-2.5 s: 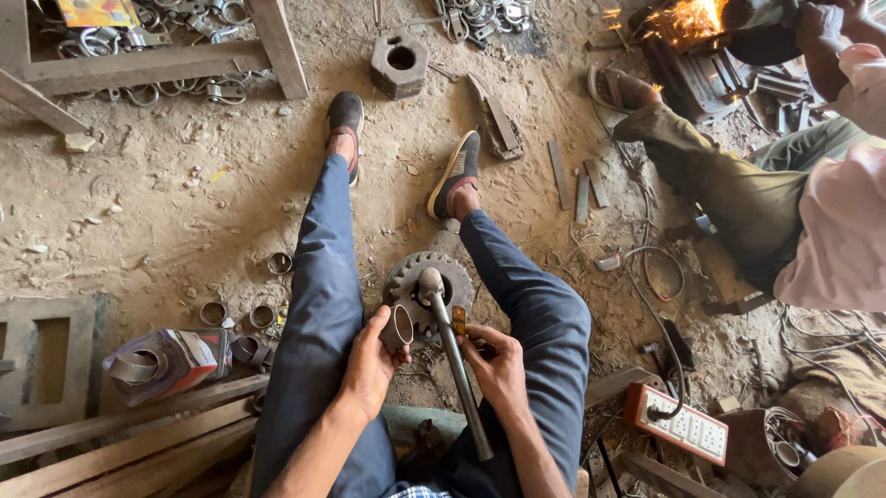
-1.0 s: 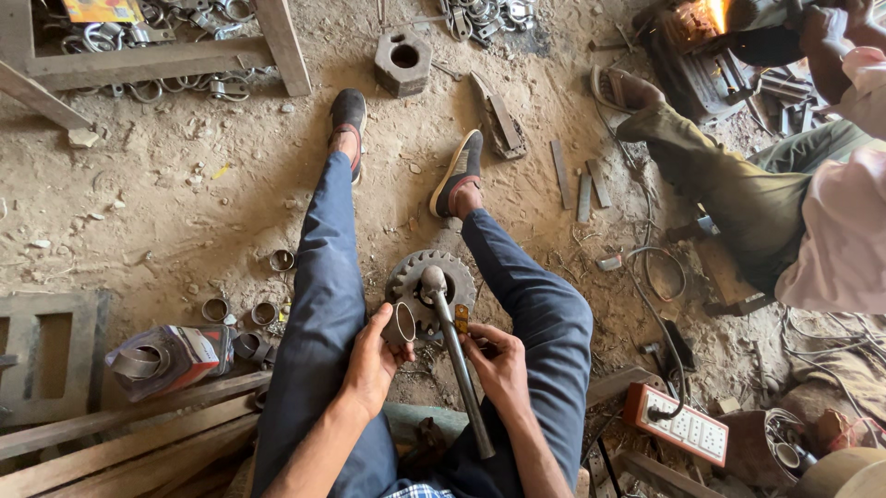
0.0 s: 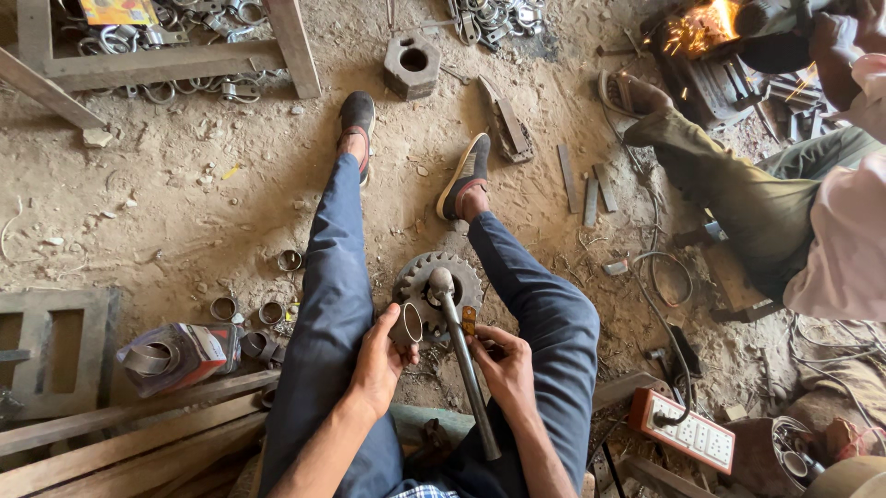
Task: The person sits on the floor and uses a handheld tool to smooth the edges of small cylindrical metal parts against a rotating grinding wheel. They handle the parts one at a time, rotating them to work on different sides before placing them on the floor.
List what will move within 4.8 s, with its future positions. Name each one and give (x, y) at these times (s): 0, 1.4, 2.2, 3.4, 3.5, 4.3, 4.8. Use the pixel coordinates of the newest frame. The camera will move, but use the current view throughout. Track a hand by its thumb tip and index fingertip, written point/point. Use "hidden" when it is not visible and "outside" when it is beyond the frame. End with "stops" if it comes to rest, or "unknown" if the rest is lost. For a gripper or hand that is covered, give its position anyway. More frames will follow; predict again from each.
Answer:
small flat amber piece: (469, 321) hidden hidden (475, 269) (460, 256) (451, 257) (473, 319)
right hand: (469, 341)/(470, 326) (466, 308)/(459, 298) (496, 424)/(478, 404) (485, 282)/(485, 270) (469, 269)/(468, 256) (462, 266)/(459, 253) (480, 329)/(480, 317)

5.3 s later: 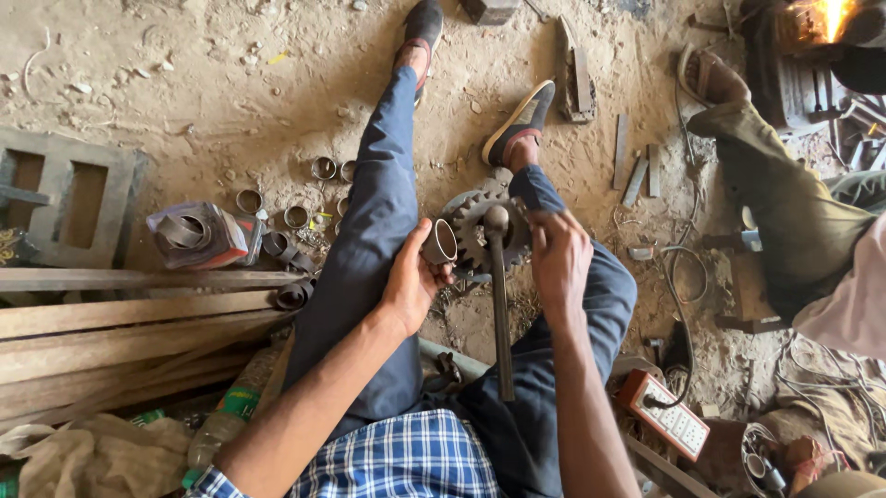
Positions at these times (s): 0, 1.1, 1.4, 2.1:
short cylindrical metal ring: (440, 242) (490, 286) (492, 287) (508, 299)
small flat amber piece: (525, 216) (530, 268) (531, 285) hidden
left hand: (425, 223)/(443, 237) (503, 305)/(507, 270) (493, 312)/(504, 272) (511, 316)/(518, 286)
right hand: (538, 225)/(536, 215) (522, 329)/(518, 311) (538, 300)/(544, 294) (536, 332)/(533, 319)

